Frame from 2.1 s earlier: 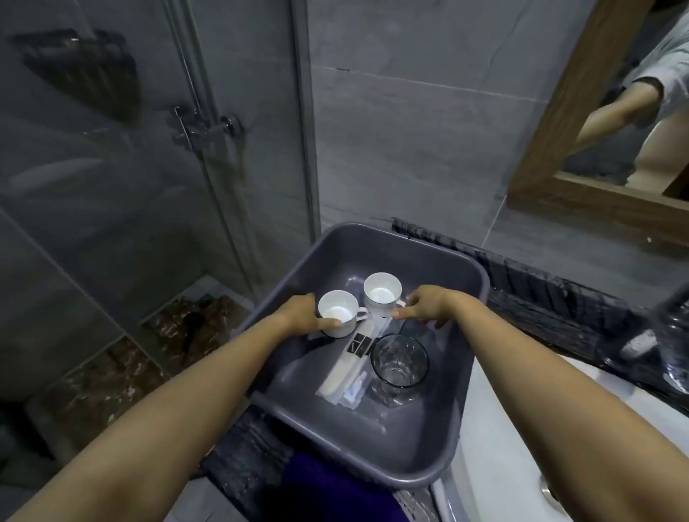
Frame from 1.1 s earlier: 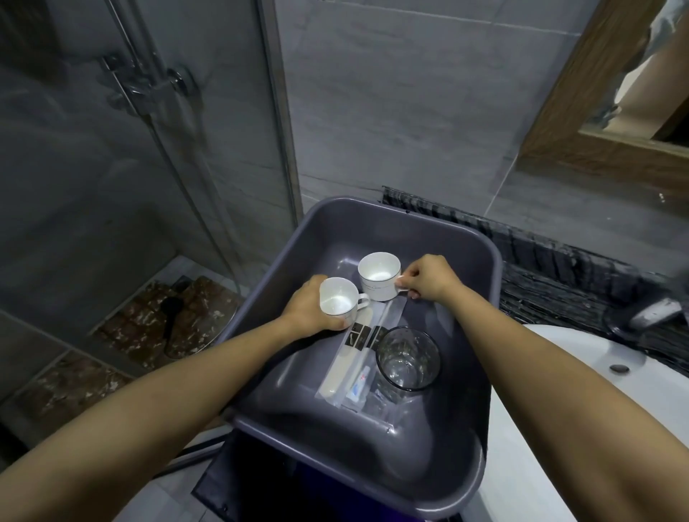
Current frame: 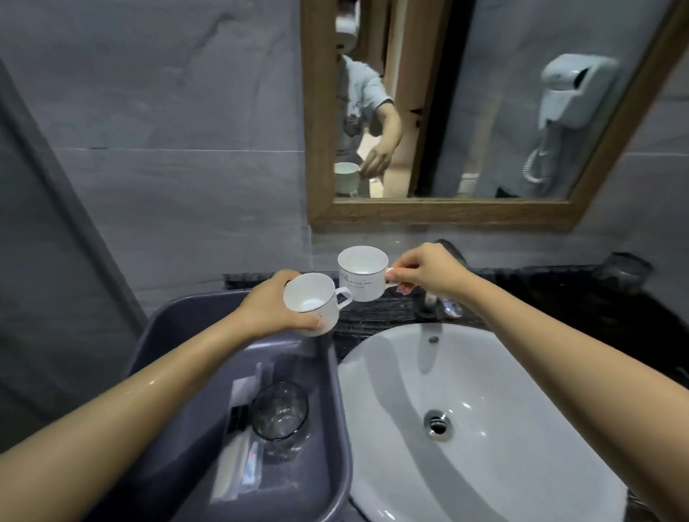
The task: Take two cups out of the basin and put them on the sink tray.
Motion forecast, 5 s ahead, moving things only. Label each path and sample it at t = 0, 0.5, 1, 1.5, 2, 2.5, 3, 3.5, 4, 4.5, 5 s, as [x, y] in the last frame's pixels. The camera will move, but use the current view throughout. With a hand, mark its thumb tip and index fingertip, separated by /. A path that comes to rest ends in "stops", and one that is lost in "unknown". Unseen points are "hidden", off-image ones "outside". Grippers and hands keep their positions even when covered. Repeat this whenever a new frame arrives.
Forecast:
white cup with handle: [311, 302] [493, 307] [614, 311] [615, 318] [612, 316] [617, 316] [614, 313] [610, 309] [609, 300] stops
white cup with handle: [363, 272] [539, 294] [642, 311] [637, 317] [628, 316] [641, 312] [638, 311] [632, 310] [627, 307] stops
left hand: [325, 323]/[310, 282] [513, 329]/[478, 286] [633, 331]/[582, 293] [626, 337]/[584, 301] [616, 334]/[579, 298] [624, 334]/[580, 298] [616, 328]/[579, 296] [611, 325]/[576, 293] [608, 316]/[577, 287] [606, 322]/[556, 279] [550, 344]/[521, 339]
right hand: [388, 275]/[391, 283] [573, 301]/[573, 310] [673, 321]/[679, 328] [676, 327]/[670, 335] [677, 318]/[661, 311] [634, 317]/[677, 311] [638, 314]/[673, 310] [636, 314]/[669, 306] [631, 312]/[665, 303] [637, 318]/[675, 310] [605, 369]/[617, 372]

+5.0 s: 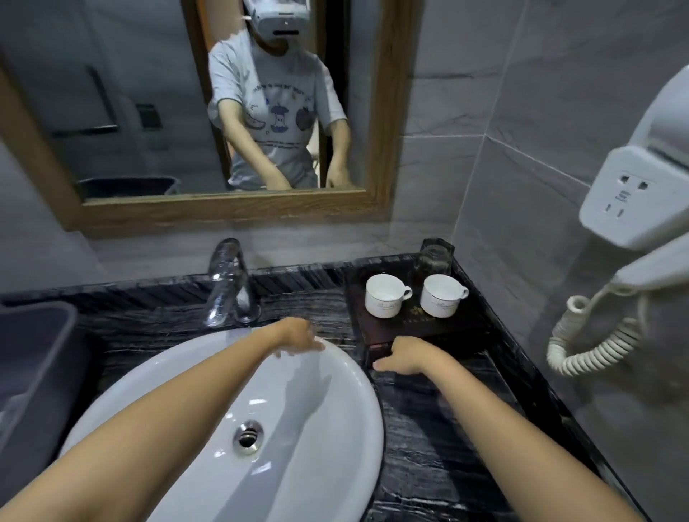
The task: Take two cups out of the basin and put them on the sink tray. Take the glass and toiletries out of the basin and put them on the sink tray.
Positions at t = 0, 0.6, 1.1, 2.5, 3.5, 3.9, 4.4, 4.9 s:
clear drinking glass: hidden outside outside outside outside outside [85, 240] [313, 242]
wrapped comb packet: hidden outside outside outside outside outside [52, 295] [239, 255]
wrapped toothbrush packet: hidden outside outside outside outside outside [67, 275] [257, 240]
left hand: [324, 344]/[310, 340] [33, 347]/[52, 333] outside outside outside outside [92, 261]/[93, 262] [270, 226]/[279, 236]
right hand: [372, 366]/[395, 366] [88, 365]/[111, 360] outside outside outside outside [63, 246]/[116, 198] [295, 265]/[323, 218]

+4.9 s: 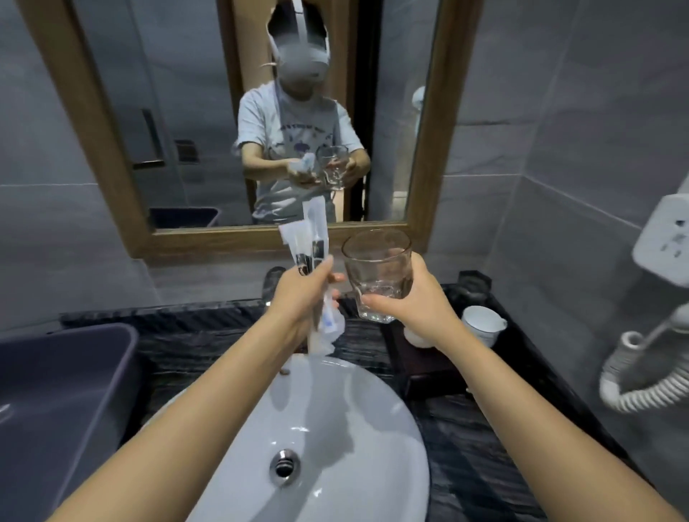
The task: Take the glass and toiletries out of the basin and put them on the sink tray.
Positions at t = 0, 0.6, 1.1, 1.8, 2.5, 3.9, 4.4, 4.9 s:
clear drinking glass: [378, 274] [438, 267] [450, 261] [418, 284] stops
wrapped comb packet: [307, 284] [384, 264] [365, 279] [349, 311] [355, 320] [401, 350] [395, 361] [408, 381]
wrapped toothbrush packet: [323, 271] [397, 253] [378, 268] [364, 297] [369, 307] [421, 337] [415, 347] [432, 371]
dark tray drawer with knob: [452, 383] [452, 383] [452, 383] [452, 383] [452, 383] [452, 383] [470, 379] [480, 391]
left hand: [334, 259]/[339, 267] [402, 262]/[404, 262] [377, 266]/[381, 269] [369, 300]/[371, 301] [368, 313]/[375, 315] [418, 344]/[418, 340] [411, 354]/[411, 350] [425, 375]/[427, 372]
right hand: [361, 295]/[384, 252] [458, 273]/[427, 269] [446, 255]/[448, 260] [409, 289]/[431, 280] [400, 290]/[420, 276] [472, 384]/[472, 365] [467, 384]/[476, 387] [476, 395]/[483, 403]

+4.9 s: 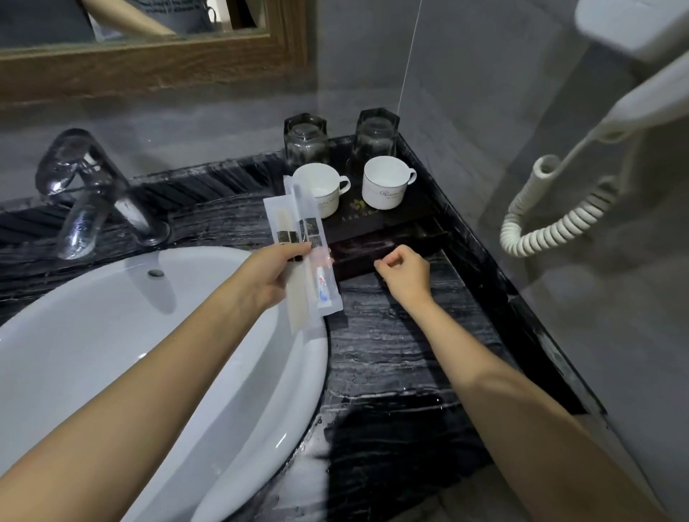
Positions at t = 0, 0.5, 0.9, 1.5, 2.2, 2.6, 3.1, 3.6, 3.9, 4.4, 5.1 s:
wrapped comb packet: [291, 262] [340, 299] [373, 317] [341, 300] [344, 290] [347, 282] [378, 270] [404, 287] [379, 288] [386, 284] [386, 284]
wrapped toothbrush packet: [314, 245] [362, 280] [392, 297] [416, 286] [406, 273] [408, 274] [416, 266] stops
dark tray drawer with knob: [382, 255] [406, 295] [423, 324] stops
left hand: [312, 250]/[319, 246] [353, 279]/[362, 275] [378, 291]/[385, 286] [349, 268]/[360, 268] [344, 265]/[357, 268] [345, 260]/[348, 258] [360, 249]/[360, 248] [329, 253]/[319, 227] stops
right hand: [378, 260]/[385, 268] [403, 300]/[411, 307] [422, 327]/[431, 333] [413, 290]/[411, 289] [409, 283]/[416, 277] [422, 283]/[426, 282] [376, 277]/[378, 280] [399, 285]/[408, 280] [383, 294]/[390, 293] [406, 277]/[408, 281] [429, 324]/[440, 321]

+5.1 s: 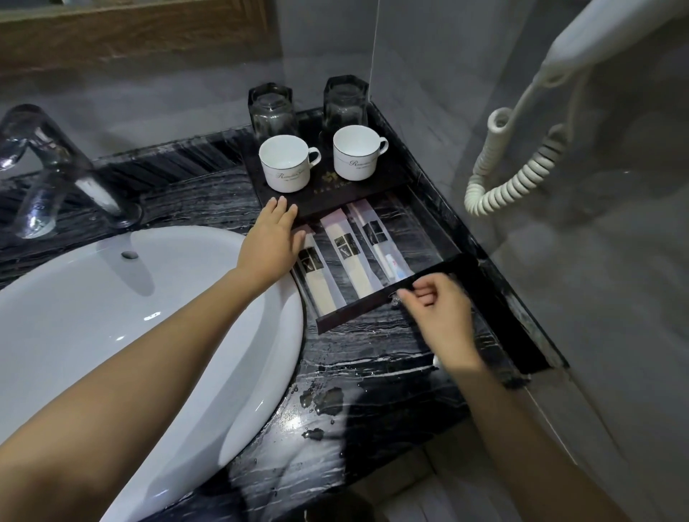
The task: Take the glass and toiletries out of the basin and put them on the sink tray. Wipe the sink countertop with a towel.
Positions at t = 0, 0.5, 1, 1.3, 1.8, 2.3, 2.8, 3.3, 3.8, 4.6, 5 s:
dark tray drawer with knob: [392, 293] [381, 271] [356, 229] [352, 216] [350, 214] [344, 217] stops
left hand: [300, 228]/[290, 200] [296, 222]/[290, 203] [307, 231]/[290, 201] [312, 240]/[290, 201] [315, 244]/[291, 202] [272, 264]/[255, 222] [87, 434]/[108, 410] outside outside outside [33, 433]/[50, 359]
right hand: [400, 290]/[411, 287] [381, 275]/[390, 273] [354, 232]/[362, 230] [347, 220]/[356, 217] [346, 216]/[354, 214] [316, 241]/[355, 214] [141, 411]/[182, 367] outside outside outside [176, 345]/[141, 303]

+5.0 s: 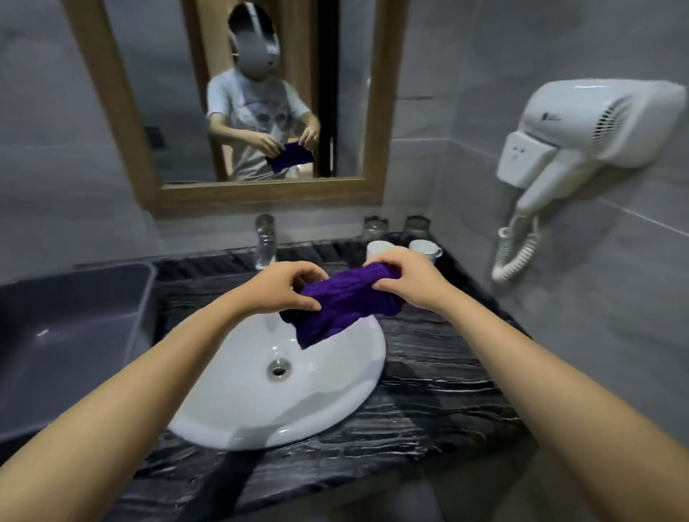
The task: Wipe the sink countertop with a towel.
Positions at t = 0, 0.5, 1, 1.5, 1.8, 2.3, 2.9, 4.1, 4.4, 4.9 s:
purple towel: [344, 300] [451, 292] [465, 312] [461, 306] [462, 304] [418, 297] [432, 324] [495, 355] [489, 378] [450, 389]
left hand: [320, 308]/[329, 284] [414, 294]/[420, 282] [435, 307]/[442, 297] [380, 323]/[366, 316] [380, 322]/[364, 311] [379, 322]/[366, 307] [401, 341]/[379, 324] [399, 353]/[379, 331] [393, 365]/[376, 341] [345, 409]/[335, 374]
right hand: [374, 286]/[362, 270] [464, 293]/[458, 279] [481, 323]/[483, 314] [440, 331]/[433, 314] [446, 316]/[446, 303] [396, 318]/[386, 306] [412, 357]/[394, 347] [479, 362]/[470, 344] [470, 382]/[469, 362] [430, 386]/[441, 367]

